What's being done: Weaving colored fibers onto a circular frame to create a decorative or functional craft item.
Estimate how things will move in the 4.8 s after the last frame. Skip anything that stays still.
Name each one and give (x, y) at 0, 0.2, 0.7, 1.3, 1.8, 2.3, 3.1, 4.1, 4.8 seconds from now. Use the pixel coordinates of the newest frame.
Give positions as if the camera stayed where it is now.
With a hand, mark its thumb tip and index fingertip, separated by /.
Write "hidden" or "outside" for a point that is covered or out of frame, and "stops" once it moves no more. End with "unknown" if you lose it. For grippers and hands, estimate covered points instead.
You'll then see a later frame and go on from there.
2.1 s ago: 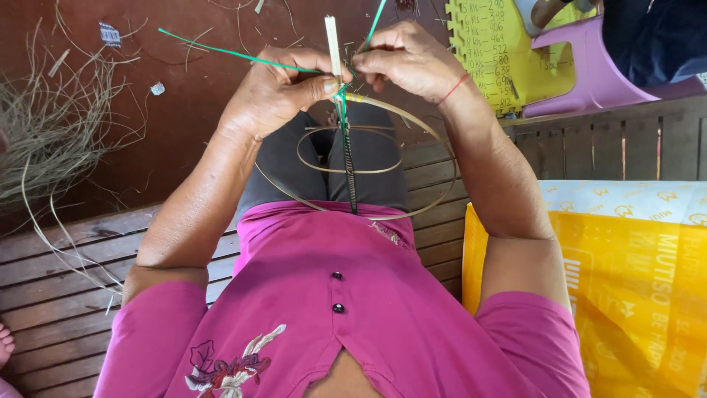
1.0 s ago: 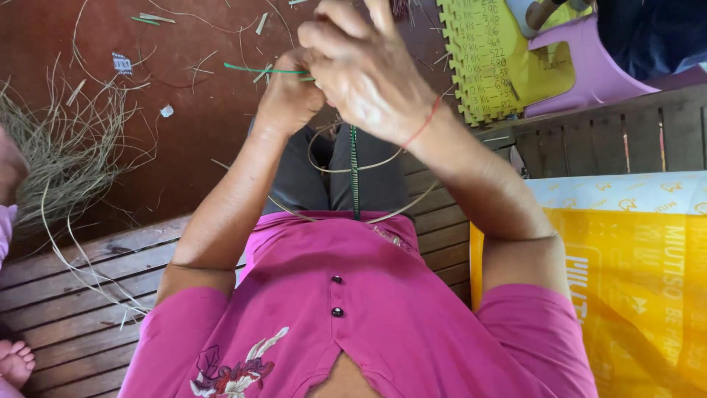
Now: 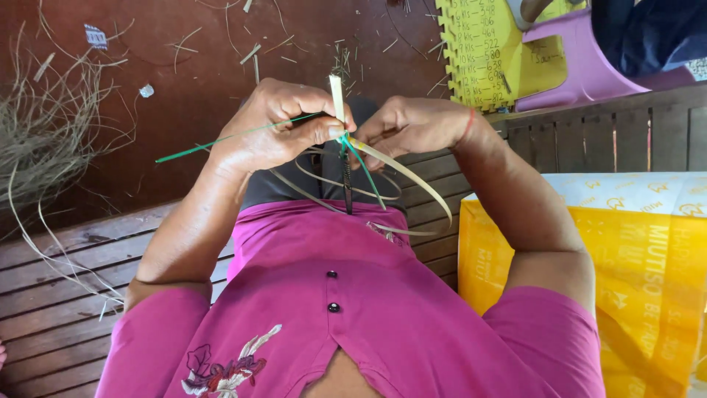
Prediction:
bamboo hoop frame with green-wrapped center stick: (347, 177) (343, 177) (344, 173) (337, 174) (332, 184) (329, 194) (342, 184) (343, 173) (314, 146)
left hand: (353, 126)/(353, 126) (348, 127)/(348, 124) (345, 121)/(352, 117) (335, 115)/(319, 97) (332, 126)/(314, 115) (324, 143)/(325, 130) (321, 123)/(336, 118) (339, 96)/(338, 100) (260, 50)/(254, 69)
right hand: (363, 166)/(360, 168) (359, 165)/(347, 153) (361, 124)/(355, 129) (345, 86)/(347, 84) (326, 98)/(319, 90) (313, 120)/(307, 115) (331, 85)/(334, 90) (344, 118)/(344, 115) (285, 65)/(304, 76)

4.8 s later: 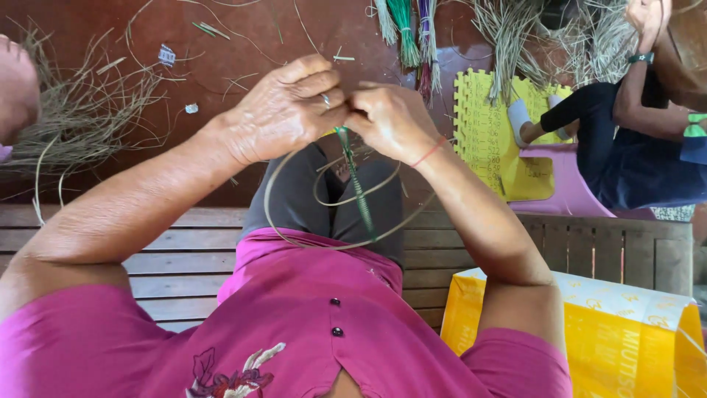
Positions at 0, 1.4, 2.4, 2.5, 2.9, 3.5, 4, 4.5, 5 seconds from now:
bamboo hoop frame with green-wrapped center stick: (356, 182) (398, 159) (378, 183) (384, 191) (409, 213) (394, 192) (393, 191) (397, 195) (397, 197)
left hand: (347, 99)/(335, 111) (360, 112)/(361, 115) (325, 220)/(317, 221) (329, 224)/(321, 227) (348, 235)/(345, 239) (353, 222)/(350, 225) (352, 230)/(355, 222) (354, 232)/(355, 228) (356, 232)/(358, 229)
right hand: (349, 116)/(361, 128) (377, 97)/(380, 115) (327, 213)/(333, 212) (334, 217)/(339, 219) (352, 230)/(349, 233) (354, 228)/(349, 224) (356, 225)/(353, 228) (360, 227)/(356, 230) (362, 229)/(360, 226)

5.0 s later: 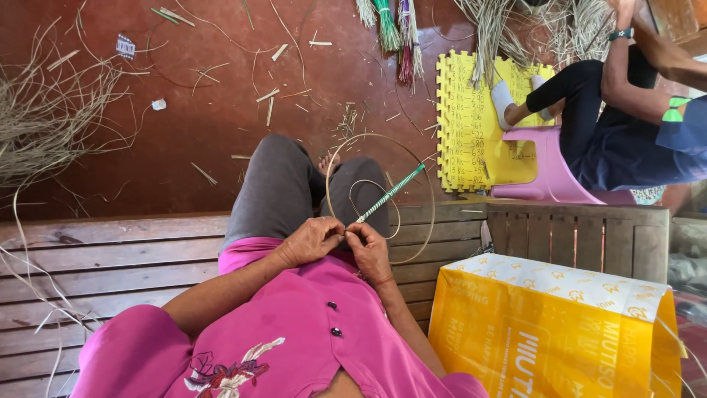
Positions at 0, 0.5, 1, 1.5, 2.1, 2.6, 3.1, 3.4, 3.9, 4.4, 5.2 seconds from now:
bamboo hoop frame with green-wrapped center stick: (382, 199) (385, 199) (378, 199) (381, 200) (382, 200) (384, 201) (384, 201) (382, 200) (382, 197) (391, 188) (396, 184)
left hand: (341, 238)/(344, 234) (343, 237)/(345, 234) (339, 236)/(338, 232) (336, 233)/(335, 227) (333, 221)/(331, 218) (333, 223)/(330, 219) (336, 223)/(331, 225) (335, 227)/(329, 229) (342, 229)/(332, 225) (356, 229)/(354, 230) (347, 225)/(346, 227)
right hand: (348, 234)/(345, 231) (347, 238)/(344, 233) (345, 242)/(343, 241) (342, 230)/(341, 227) (340, 220)/(340, 217) (339, 221)/(340, 217) (340, 224)/(341, 219) (340, 226)/(340, 221) (344, 226)/(343, 222) (365, 229)/(364, 225) (359, 227)/(359, 227)

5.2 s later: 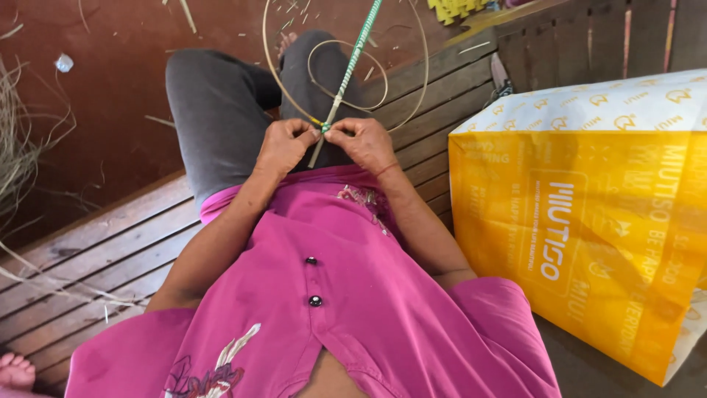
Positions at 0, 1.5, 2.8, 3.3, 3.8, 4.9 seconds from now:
bamboo hoop frame with green-wrapped center stick: (353, 57) (375, 58) (357, 46) (357, 41) (357, 43) (354, 46)
left hand: (316, 135)/(316, 136) (355, 137)/(347, 135) (351, 127)/(351, 124) (350, 129)/(348, 128) stops
right hand: (327, 135)/(329, 134) (355, 125)/(347, 126) (356, 127)/(353, 127) (354, 128)/(353, 126) (358, 129)/(360, 126) (356, 130)/(351, 126)

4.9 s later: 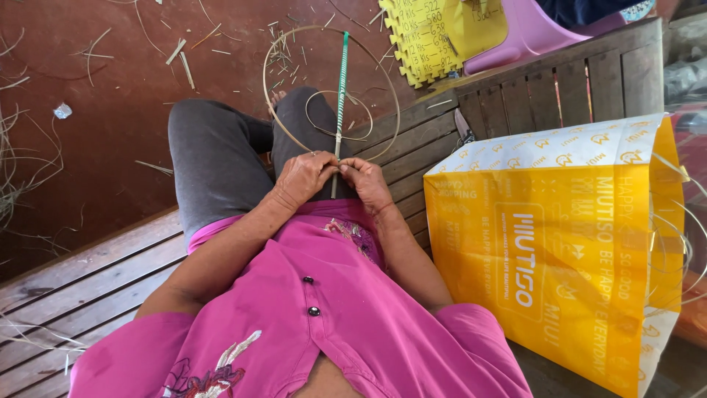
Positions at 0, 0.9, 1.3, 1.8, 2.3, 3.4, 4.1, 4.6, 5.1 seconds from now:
bamboo hoop frame with green-wrapped center stick: (340, 97) (339, 97) (343, 95) (340, 95) (335, 93) (323, 97) stops
left hand: (336, 169)/(334, 164) (335, 169)/(331, 164) (333, 165)/(329, 163) (329, 162)/(324, 159) (324, 164)/(319, 164) (328, 164)/(329, 156) (330, 164)/(327, 162) stops
right hand: (342, 168)/(338, 165) (338, 165)/(335, 163) (337, 165)/(334, 163) (332, 167)/(335, 163) (326, 171)/(330, 163) (337, 168)/(334, 166) (335, 168)/(332, 165) (346, 175)/(343, 173) (370, 181)/(372, 185)

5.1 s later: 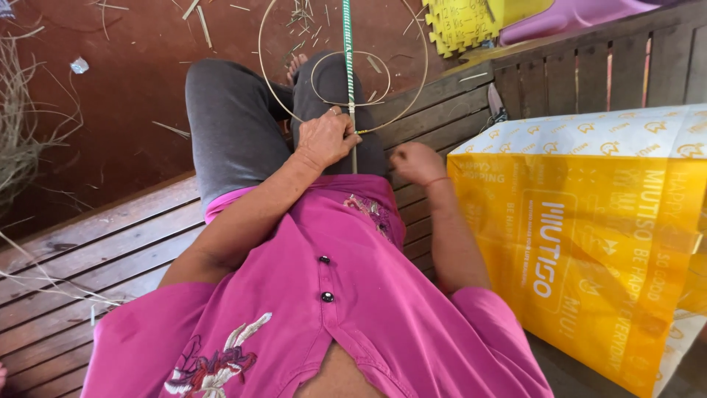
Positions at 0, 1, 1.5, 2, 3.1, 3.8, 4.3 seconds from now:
bamboo hoop frame with green-wrapped center stick: (348, 57) outside (271, 45) outside (274, 30) (238, 115) (257, 123)
left hand: (358, 139)/(347, 139) (178, 34)/(185, 3) (128, 8)/outside unknown
right hand: (393, 157)/(394, 161) (400, 58)/(409, 40) (389, 12)/outside outside outside (280, 15)/(303, 46) (278, 7)/(299, 36)

